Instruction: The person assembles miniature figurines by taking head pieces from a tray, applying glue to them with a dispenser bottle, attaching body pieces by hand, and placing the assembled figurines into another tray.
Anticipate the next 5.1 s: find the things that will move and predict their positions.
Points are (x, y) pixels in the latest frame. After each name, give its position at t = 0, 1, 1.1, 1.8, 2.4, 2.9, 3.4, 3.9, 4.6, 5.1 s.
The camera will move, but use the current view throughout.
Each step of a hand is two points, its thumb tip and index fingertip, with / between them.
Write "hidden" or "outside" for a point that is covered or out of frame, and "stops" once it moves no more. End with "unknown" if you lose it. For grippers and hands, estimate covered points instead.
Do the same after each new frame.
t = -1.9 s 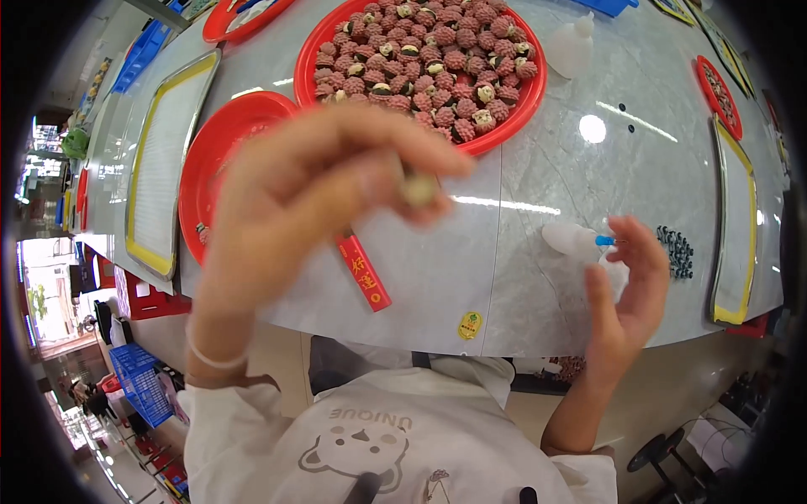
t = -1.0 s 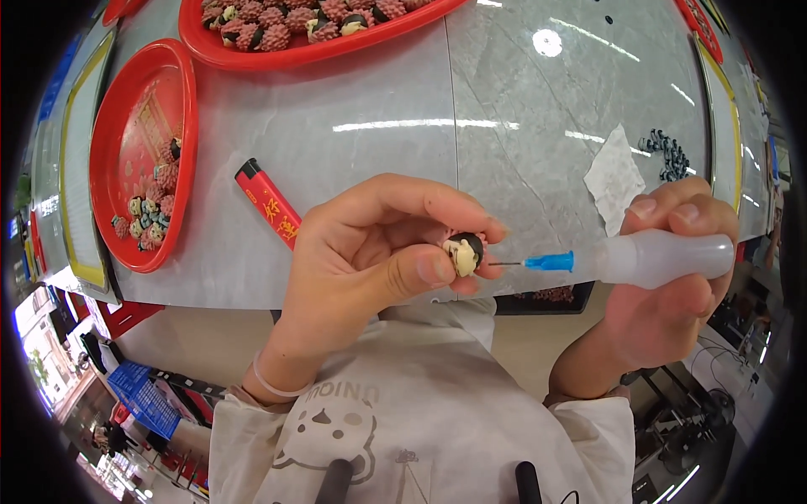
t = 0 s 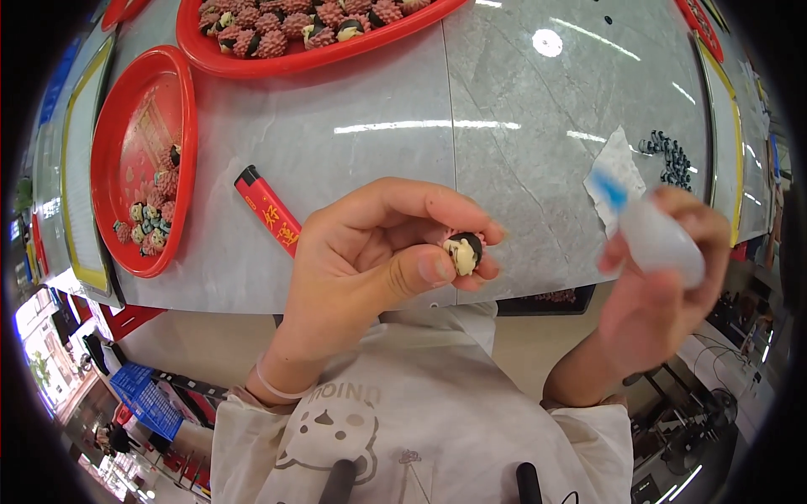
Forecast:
figurine head with pink bumpy hat: (463, 252) (462, 250) (462, 253) (466, 253) (469, 266) (470, 271) (411, 261) (194, 237) (175, 231) (168, 229)
glue bottle with blue needle tip: (656, 237) (560, 144) stops
small dark teal figurine body: hidden hidden (667, 186) (539, 270) (502, 269) (496, 272) (429, 275) (207, 252) (172, 243) (159, 239)
left hand: (452, 261)/(461, 212) (461, 256)/(457, 214) (454, 264)/(459, 219) (456, 268)/(463, 212) (464, 287)/(459, 225) (464, 320)/(441, 248) (430, 321)/(424, 205) (252, 256)/(166, 204) (407, 295)/(375, 268) (162, 237)/(157, 208)
right hand: (658, 292)/(676, 214) (652, 170)/(663, 149) (662, 202)/(672, 176) (544, 294)/(553, 252) (489, 294)/(528, 263) (475, 299)/(520, 267) (448, 378)/(469, 279) (477, 276)/(485, 244) (472, 252)/(475, 233) (484, 247)/(478, 231)

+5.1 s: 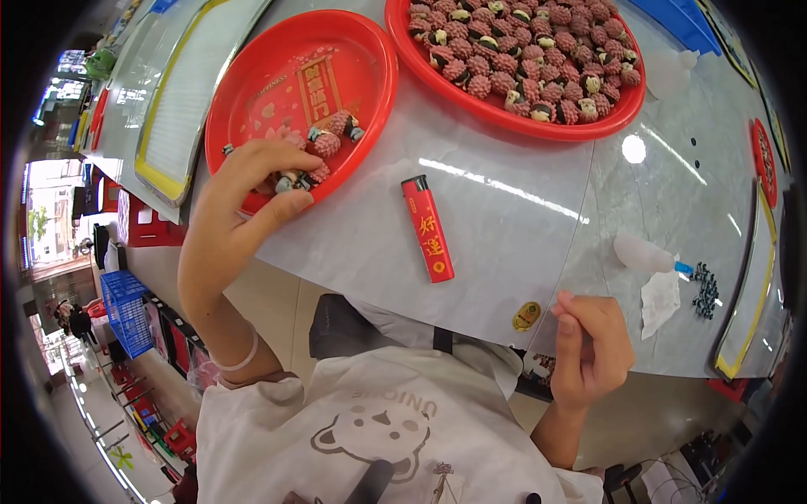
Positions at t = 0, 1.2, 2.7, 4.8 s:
left hand: (291, 185)/(296, 155) (562, 3)/outside outside (626, 74)/(616, 23)

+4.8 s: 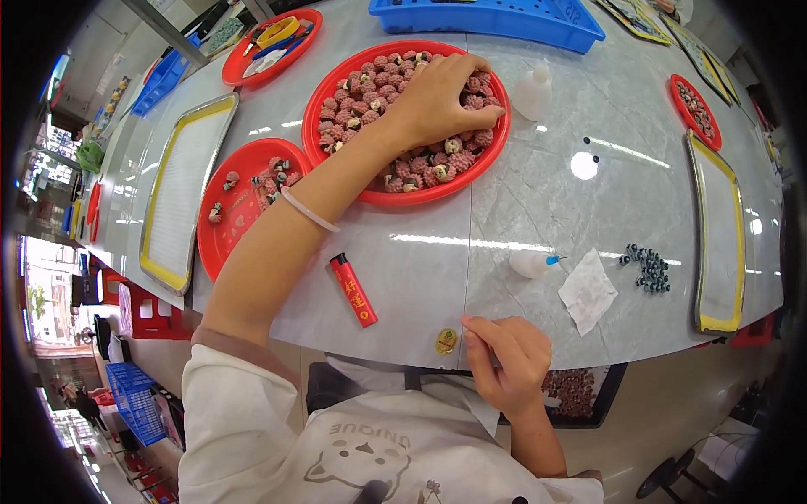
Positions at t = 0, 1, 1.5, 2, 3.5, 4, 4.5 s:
left hand: (498, 116)/(484, 73) (506, 119)/(480, 89) (490, 108)/(470, 89) (493, 111)/(474, 87) (464, 120)/(455, 102) (484, 134)/(479, 105) (483, 149)/(484, 128)

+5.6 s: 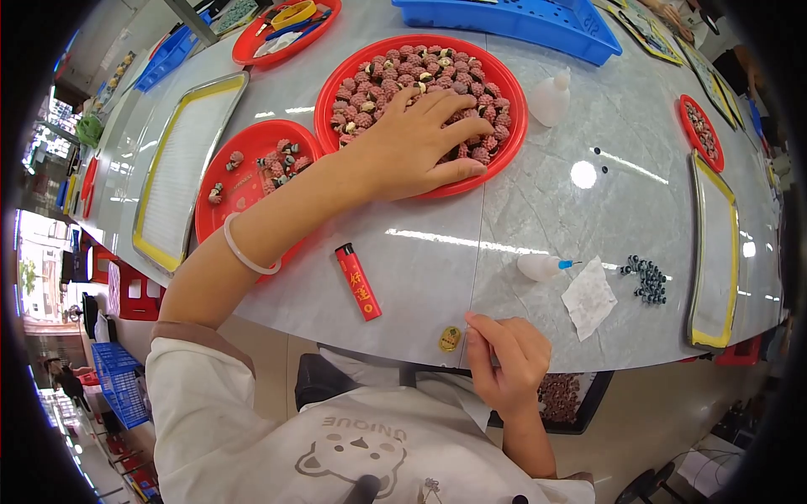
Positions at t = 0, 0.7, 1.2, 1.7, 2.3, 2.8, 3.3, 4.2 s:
left hand: (477, 175)/(484, 132) (480, 157)/(487, 142) (467, 147)/(467, 127) (433, 135)/(430, 112) (436, 125)/(442, 96) (418, 132)/(426, 115) (411, 119)/(405, 105) (409, 120)/(404, 98)

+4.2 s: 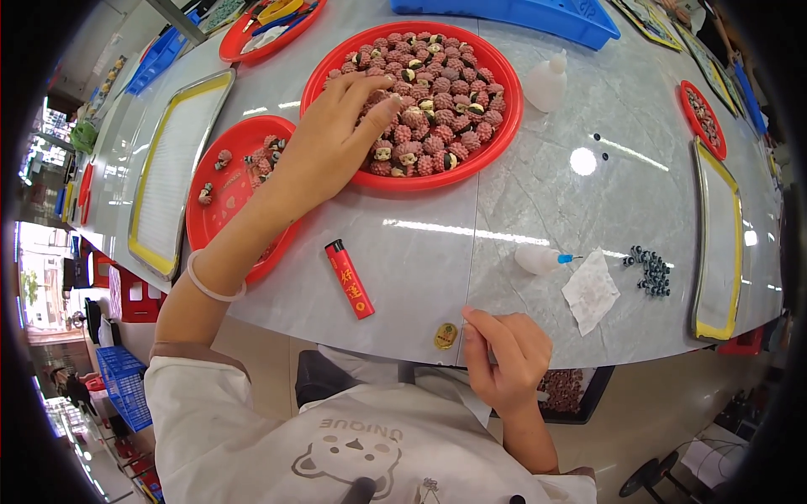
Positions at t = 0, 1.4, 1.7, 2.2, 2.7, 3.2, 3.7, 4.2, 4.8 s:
left hand: (394, 109)/(390, 87) (381, 70)/(385, 57) (394, 85)/(394, 75) (446, 119)/(445, 92) (431, 140)/(426, 101) (419, 135)/(407, 93) (308, 233)/(317, 215) (313, 227)/(323, 212) (380, 202)/(399, 182)

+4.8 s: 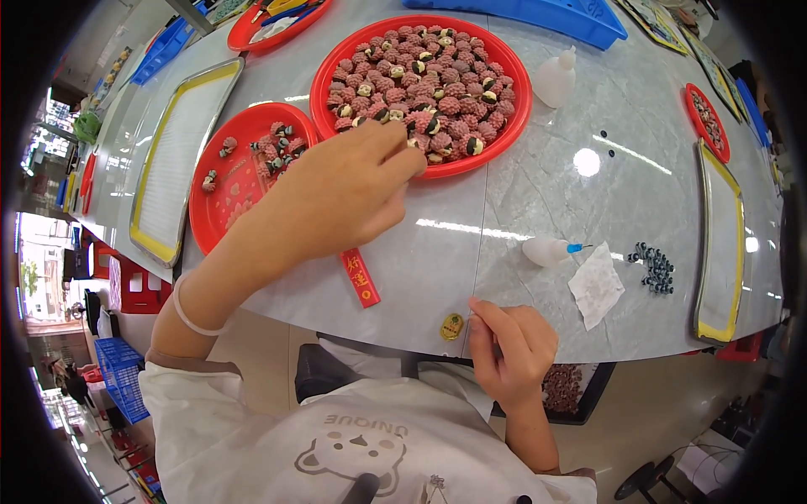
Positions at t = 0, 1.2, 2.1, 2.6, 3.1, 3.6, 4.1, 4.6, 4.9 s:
glue bottle with blue needle tip: (546, 251) (552, 252) (602, 323) (579, 313) (569, 353) (557, 277) (548, 269) stops
figurine head with pink bumpy hat: hidden (497, 322) (468, 307) (468, 305) (476, 302) (469, 311) (473, 310) (466, 324) (478, 329)
left hand: (391, 189)/(411, 169) (491, 339)/(507, 312) (452, 312)/(478, 283) (455, 314)/(476, 287) (471, 304)/(478, 285) (461, 312)/(471, 291) (472, 308)/(468, 294) (460, 327)/(469, 308) (475, 331)/(480, 312)
right hand: (483, 317)/(481, 305) (547, 268)/(578, 228) (617, 340)/(622, 294) (605, 331)/(612, 283) (568, 428)/(617, 342) (544, 295)/(588, 265) (650, 274)/(664, 251) (640, 272)/(648, 256) (643, 312)/(645, 294)

